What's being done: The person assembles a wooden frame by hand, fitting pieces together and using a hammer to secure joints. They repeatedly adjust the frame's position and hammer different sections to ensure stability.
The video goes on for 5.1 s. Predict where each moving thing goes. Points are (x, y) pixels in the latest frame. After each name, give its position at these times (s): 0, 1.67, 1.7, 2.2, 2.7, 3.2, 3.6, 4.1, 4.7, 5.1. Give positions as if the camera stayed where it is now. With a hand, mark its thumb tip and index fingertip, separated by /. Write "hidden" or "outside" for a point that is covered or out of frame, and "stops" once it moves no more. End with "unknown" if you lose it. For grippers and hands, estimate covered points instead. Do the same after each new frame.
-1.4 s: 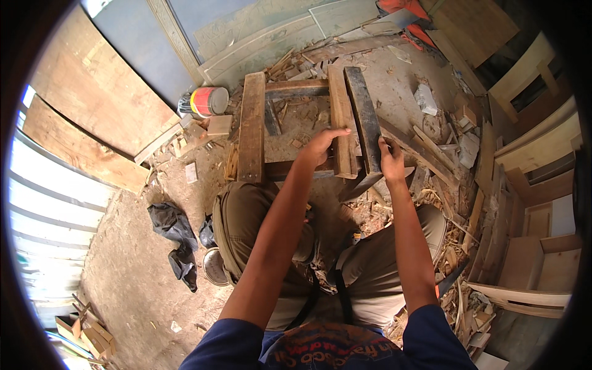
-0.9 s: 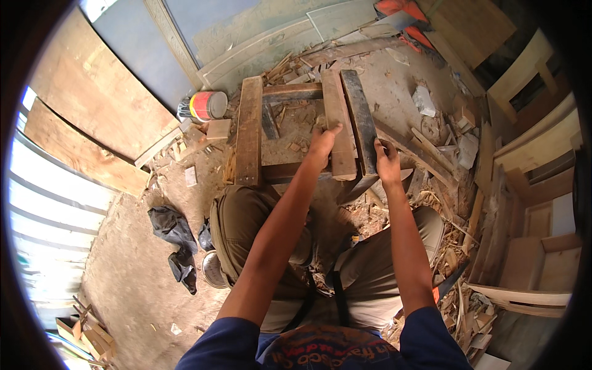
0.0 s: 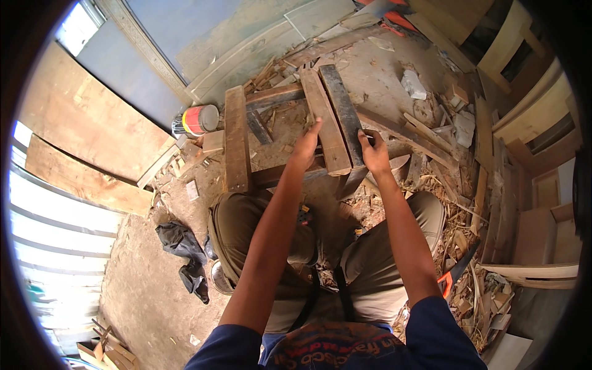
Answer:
short light-brown wooden plank: (325, 120) (320, 121) (320, 120) (324, 119) (324, 119) (323, 119) (315, 120) (294, 125) stops
left hand: (326, 120)/(314, 128) (324, 120)/(316, 125) (326, 120)/(318, 124) (331, 122)/(319, 124) (332, 122)/(324, 125) (325, 120)/(318, 127) (321, 126)/(318, 131) (297, 130)/(294, 135) (295, 127)/(286, 133) (297, 126)/(284, 134)

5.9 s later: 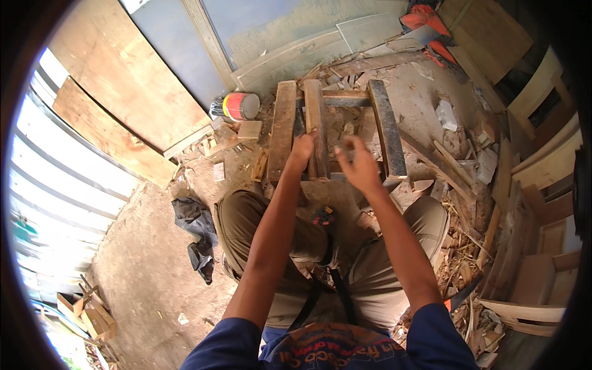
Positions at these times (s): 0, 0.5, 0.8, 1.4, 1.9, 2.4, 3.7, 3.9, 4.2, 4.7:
short light-brown wooden plank: (315, 128) (311, 118) (315, 120) (315, 127) (315, 128) (312, 127) (446, 251) (437, 255) (436, 255) (438, 262)
left hand: (314, 129)/(311, 136) (280, 124)/(267, 120) (286, 139)/(277, 141) (303, 154)/(302, 137) (304, 153)/(305, 142) (308, 186)/(304, 154) (411, 197)/(412, 177) (409, 193)/(408, 174) (414, 194)/(411, 185) (438, 204)/(439, 199)
right hand: (338, 149)/(350, 135) (300, 153)/(328, 133) (303, 153)/(331, 136) (304, 135)/(329, 119) (314, 132)/(336, 124) (306, 140)/(326, 130) (433, 255)/(434, 258) (421, 263)/(429, 267) (422, 266)/(429, 269) (423, 281)/(428, 280)

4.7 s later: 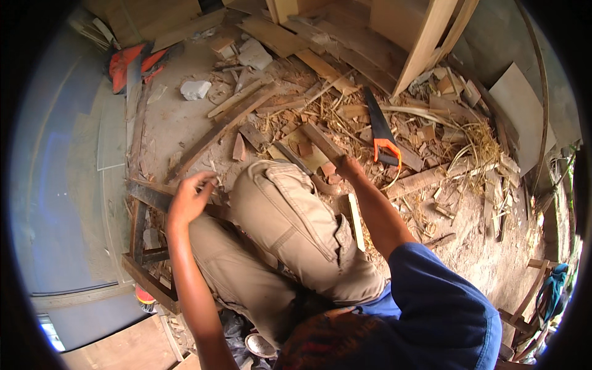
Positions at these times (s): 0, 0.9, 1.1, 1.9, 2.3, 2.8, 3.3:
short light-brown wooden plank: (325, 146) (309, 124) (302, 127) (304, 135) (304, 144) (301, 143) (271, 133)
long dark wooden beam: (220, 128) (220, 128) (220, 128) (219, 142) (219, 140) (225, 141) (228, 149)
left hand: (217, 182)/(217, 175) (239, 150)/(236, 147) (234, 137)/(229, 130) (232, 139)/(222, 128) (234, 142)/(228, 126) (231, 146)/(227, 128) (232, 137)/(232, 137)
right hand: (339, 169)/(342, 161) (334, 144)/(334, 125) (330, 139)/(327, 119) (330, 144)/(324, 124) (330, 154)/(328, 135) (326, 154)/(326, 135) (303, 131)/(294, 113)

